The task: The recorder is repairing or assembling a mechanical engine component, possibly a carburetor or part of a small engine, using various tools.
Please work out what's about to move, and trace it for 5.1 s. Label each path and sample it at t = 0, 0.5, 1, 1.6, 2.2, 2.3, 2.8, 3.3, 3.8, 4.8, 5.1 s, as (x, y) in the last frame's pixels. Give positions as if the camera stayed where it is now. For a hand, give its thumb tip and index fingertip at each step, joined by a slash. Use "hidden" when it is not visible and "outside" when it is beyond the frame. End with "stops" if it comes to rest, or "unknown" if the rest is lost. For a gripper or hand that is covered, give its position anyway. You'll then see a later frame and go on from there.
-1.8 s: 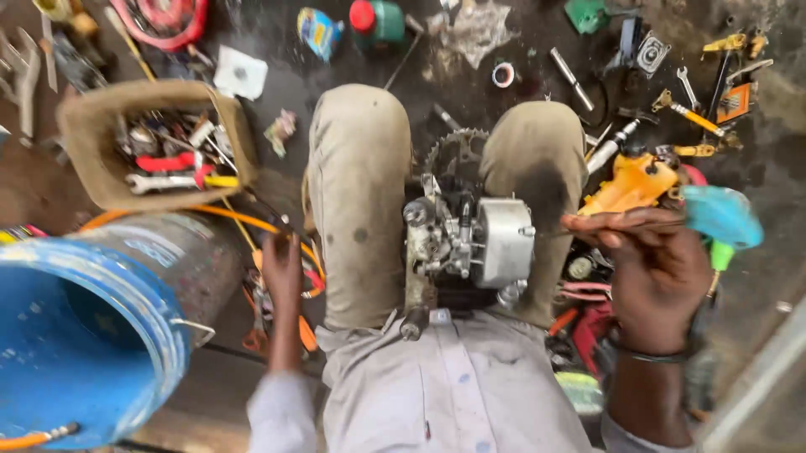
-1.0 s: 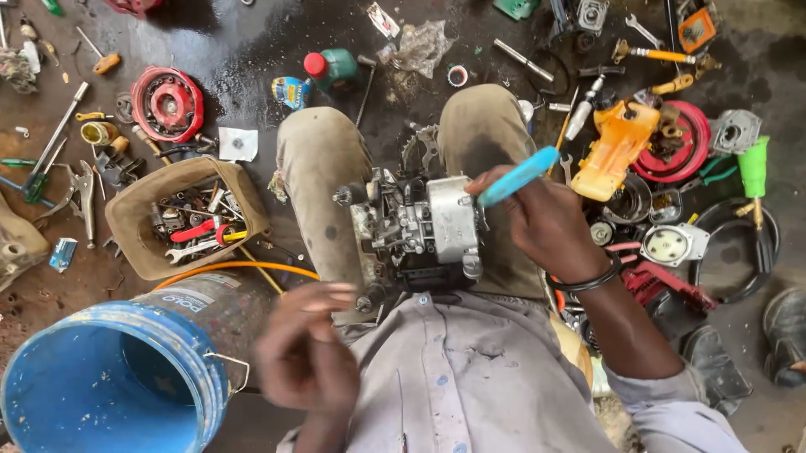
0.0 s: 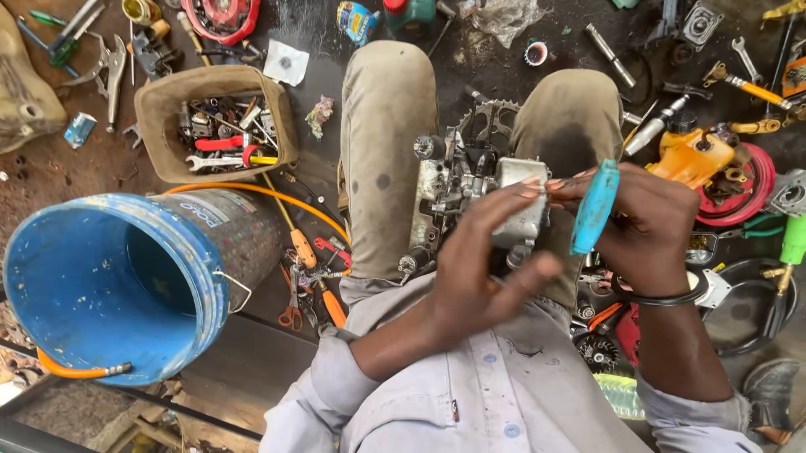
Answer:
T-handle wrench with blue grip: (592, 206) (608, 174) (560, 193) (568, 181) (561, 191) (554, 191) (651, 244) (646, 249) (585, 227) (523, 246) (556, 237)
small silver engine block: (476, 208) (476, 208) (476, 208) (476, 208) (476, 208) (476, 208) (476, 208) (481, 195) (475, 200) (469, 184) (468, 184)
left hand: (547, 248)/(524, 185) (551, 200)/(588, 174) (568, 228)/(577, 156) (554, 232)/(576, 151) (513, 174)/(517, 152) (517, 172)/(515, 150) (451, 232)/(411, 204) (435, 195)/(435, 179) (455, 204)/(447, 179) (516, 243)/(522, 223) (510, 241)/(537, 225)
right hand: (560, 199)/(566, 182) (588, 209)/(615, 148) (554, 196)/(592, 124) (567, 197)/(615, 126) (575, 222)/(606, 215) (571, 223)/(608, 216) (644, 240)/(668, 212) (649, 241)/(664, 222) (595, 228)/(591, 206) (516, 246)/(521, 218) (546, 239)/(542, 226)

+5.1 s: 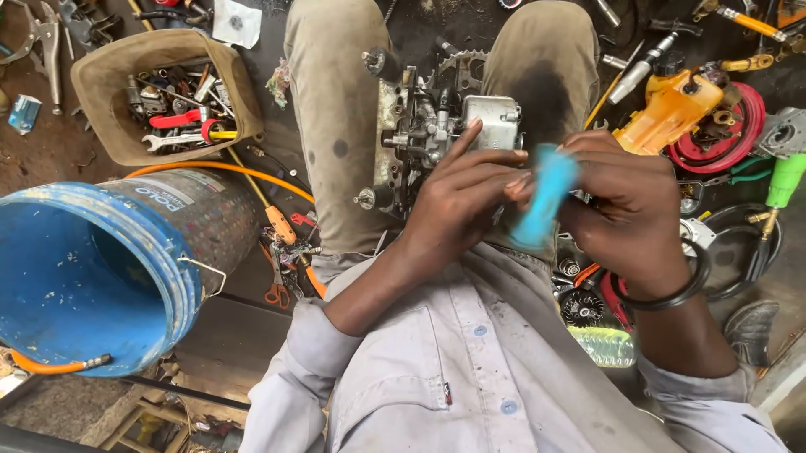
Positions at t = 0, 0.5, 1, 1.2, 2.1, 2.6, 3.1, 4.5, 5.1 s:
T-handle wrench with blue grip: (544, 198) (537, 193) (537, 204) (519, 189) (551, 189) (559, 193) (555, 217) (548, 205) (564, 201)
left hand: (495, 203)/(523, 185) (490, 197)/(517, 177) (510, 199)/(520, 183) (500, 195)/(514, 183) (498, 197)/(523, 177) (498, 200)/(525, 184) (522, 209)/(536, 181) (489, 196)/(502, 170) (545, 226)/(551, 184)
right hand: (533, 201)/(527, 186) (526, 192)/(512, 184) (498, 208)/(539, 188) (507, 203)/(507, 168) (539, 201)/(527, 151) (499, 179)/(485, 161) (529, 204)/(526, 177) (527, 199)/(525, 186) (549, 206)/(570, 168)

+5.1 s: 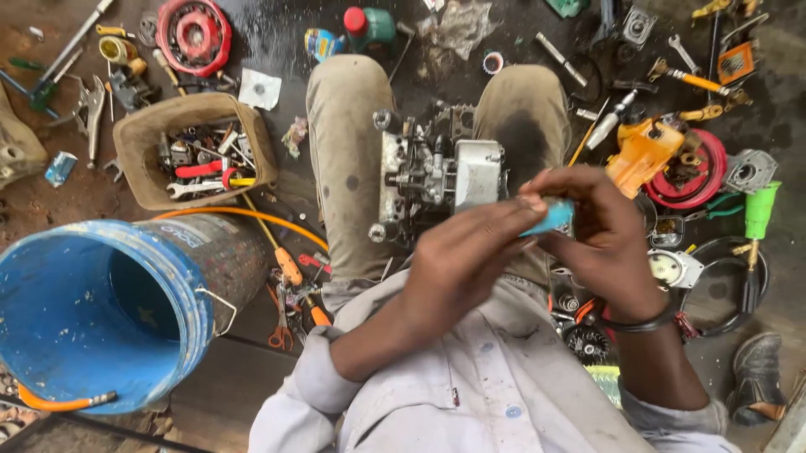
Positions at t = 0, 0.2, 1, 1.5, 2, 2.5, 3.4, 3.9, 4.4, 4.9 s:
T-handle wrench with blue grip: (545, 218) (521, 222) (517, 247) (527, 237) (539, 242) (519, 233) (531, 240) (534, 237) (532, 255) (528, 263)
left hand: (530, 239)/(531, 200) (504, 231)/(503, 195) (489, 248)/(493, 216) (552, 282)/(511, 150) (375, 187)/(366, 115) (401, 177)/(378, 145) (510, 242)/(514, 221) (507, 241)/(500, 218) (512, 265)/(514, 232) (536, 318)/(524, 210)
right hand: (533, 225)/(548, 191) (552, 243)/(556, 212) (531, 275)/(542, 242) (556, 270)/(562, 231) (520, 231)/(521, 198) (554, 259)/(508, 201) (531, 280)/(549, 253) (551, 273)/(563, 229) (520, 269)/(555, 236) (512, 286)/(549, 206)

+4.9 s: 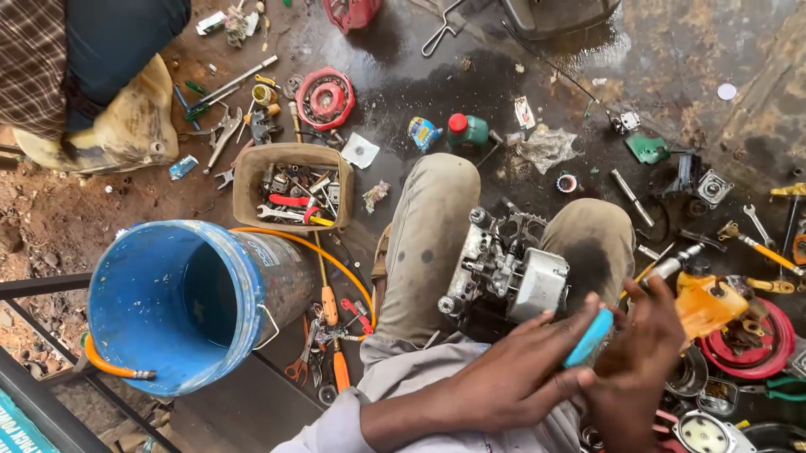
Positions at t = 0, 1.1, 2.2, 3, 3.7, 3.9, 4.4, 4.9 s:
T-handle wrench with blue grip: (587, 340) (571, 322) (563, 315) (574, 311) (562, 312) (570, 325) (575, 314) (557, 318)
left hand: (590, 387)/(591, 294) (557, 350)/(568, 299) (557, 309)/(566, 287) (555, 339)/(579, 294) (577, 343)/(575, 257) (542, 321)/(583, 308) (541, 336)/(564, 320) (537, 340)/(563, 297)
right hand: (569, 357)/(610, 300) (545, 362)/(564, 341) (547, 347)/(565, 331) (545, 321)/(586, 311) (553, 345)/(557, 328) (604, 362)/(626, 329) (555, 335)/(575, 296) (545, 321)/(597, 292)

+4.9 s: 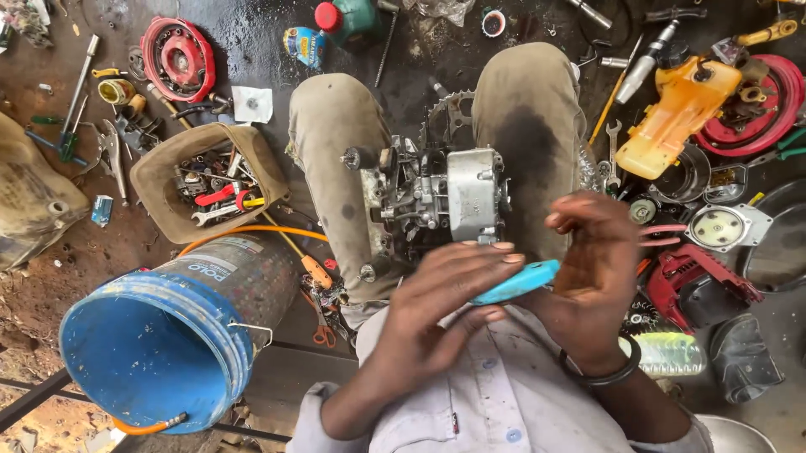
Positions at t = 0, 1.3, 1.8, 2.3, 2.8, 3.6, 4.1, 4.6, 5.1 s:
T-handle wrench with blue grip: (516, 283) (522, 279) (586, 278) (572, 278) (534, 272) (518, 271) (525, 247) (530, 254) (538, 249)
left hand: (501, 314)/(513, 261) (497, 304)/(517, 256) (542, 320)/(561, 276) (556, 306)/(581, 266) (528, 308)/(548, 248) (512, 310)/(519, 245) (529, 303)/(526, 210) (499, 249)/(523, 227) (468, 247)/(483, 217)
right hand: (504, 289)/(560, 232) (538, 295)/(573, 267) (563, 282)/(612, 245) (561, 261)/(592, 261) (531, 276)/(564, 262) (505, 290)/(527, 245) (528, 279)/(539, 266) (516, 260)/(562, 234) (538, 252)/(548, 224)

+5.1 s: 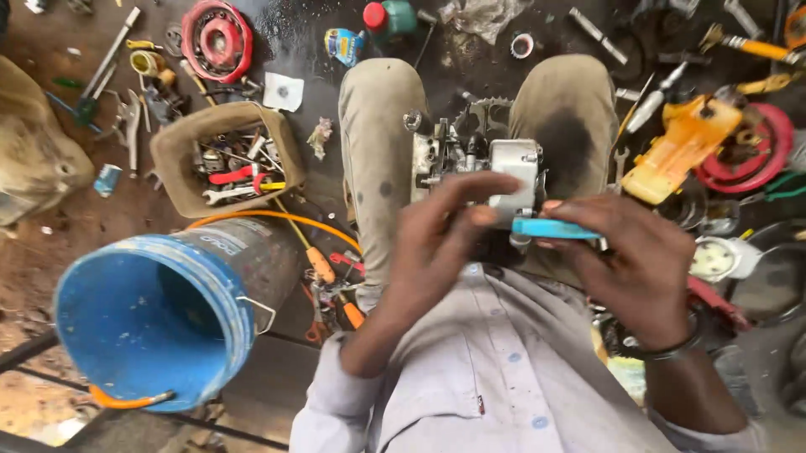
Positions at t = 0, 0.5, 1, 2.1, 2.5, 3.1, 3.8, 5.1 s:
T-handle wrench with blue grip: (554, 229) (575, 251) (574, 243) (563, 206) (551, 212) (532, 248) (510, 218) (545, 231)
small silver engine block: (476, 182) (476, 182) (473, 198) (483, 207) (475, 203) (447, 209) (471, 199) (436, 262)
left hand: (495, 215)/(509, 191) (475, 267)/(475, 251) (496, 246)/(492, 203) (501, 249)/(498, 207) (495, 244)/(494, 206) (463, 264)/(453, 230) (485, 233)/(492, 218) (496, 333)/(452, 307)
right hand: (552, 234)/(568, 203) (570, 244)/(590, 234) (576, 245)/(581, 230) (573, 207)/(580, 187) (556, 208)/(561, 186) (530, 232)/(521, 181) (498, 236)/(475, 215) (557, 225)/(535, 199)

